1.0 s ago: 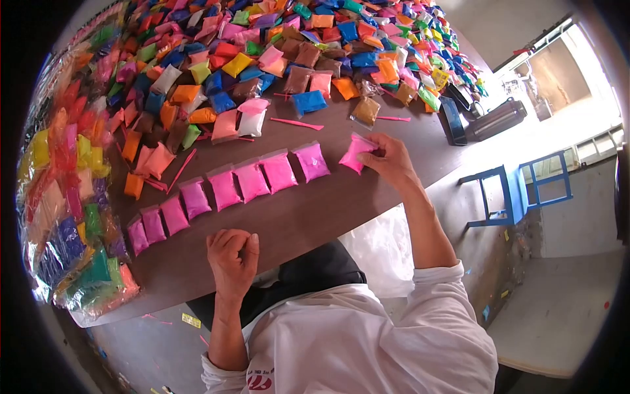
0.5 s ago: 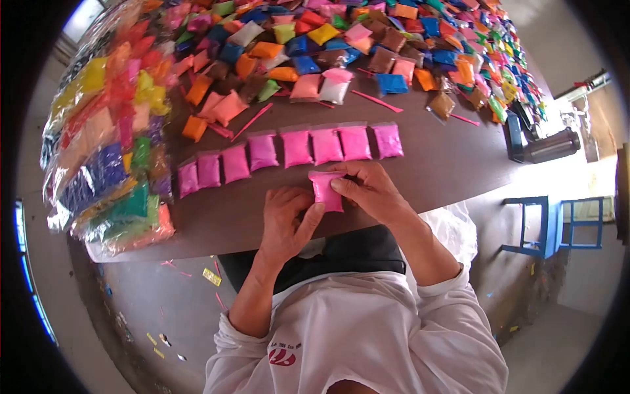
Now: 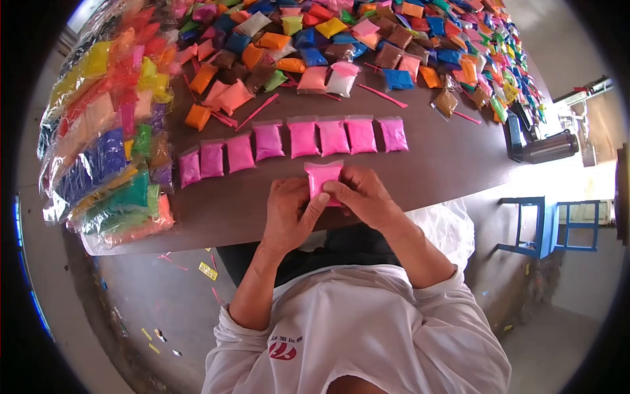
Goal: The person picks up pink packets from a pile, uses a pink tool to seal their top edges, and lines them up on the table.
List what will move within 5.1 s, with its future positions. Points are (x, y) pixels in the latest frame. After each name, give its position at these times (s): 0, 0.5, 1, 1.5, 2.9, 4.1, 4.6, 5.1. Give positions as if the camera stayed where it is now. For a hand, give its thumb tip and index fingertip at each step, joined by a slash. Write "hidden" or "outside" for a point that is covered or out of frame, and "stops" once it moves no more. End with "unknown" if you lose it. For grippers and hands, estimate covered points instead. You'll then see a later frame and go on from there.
right hand: (326, 183)/(327, 190) (331, 179)/(327, 181) (330, 192)/(322, 191) (339, 173)/(329, 179) (343, 186)/(332, 188) (398, 160)/(391, 158) (345, 196)/(343, 180) (347, 193)/(345, 184)

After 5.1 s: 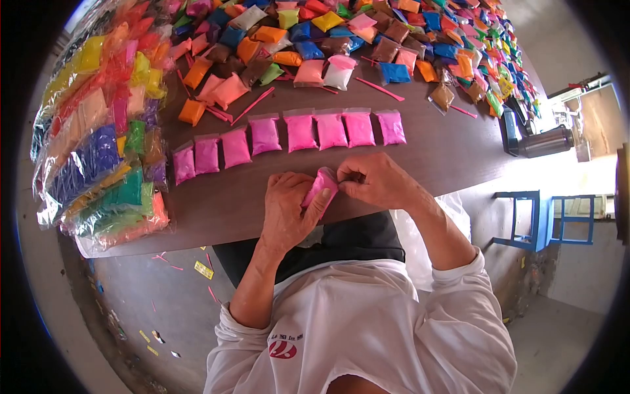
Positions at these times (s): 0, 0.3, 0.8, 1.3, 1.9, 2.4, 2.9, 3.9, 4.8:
pink packet: (321, 189) (323, 189) (322, 189) (321, 189) (338, 196) (319, 194) (320, 194) (424, 134) (412, 127)
right hand: (346, 186)/(343, 178) (348, 183)/(348, 180) (348, 189)/(345, 178) (349, 191)/(346, 181) (357, 200)/(361, 202) (361, 157)/(361, 169) (345, 183)/(344, 169) (425, 142)/(428, 146) (411, 125)/(421, 120)

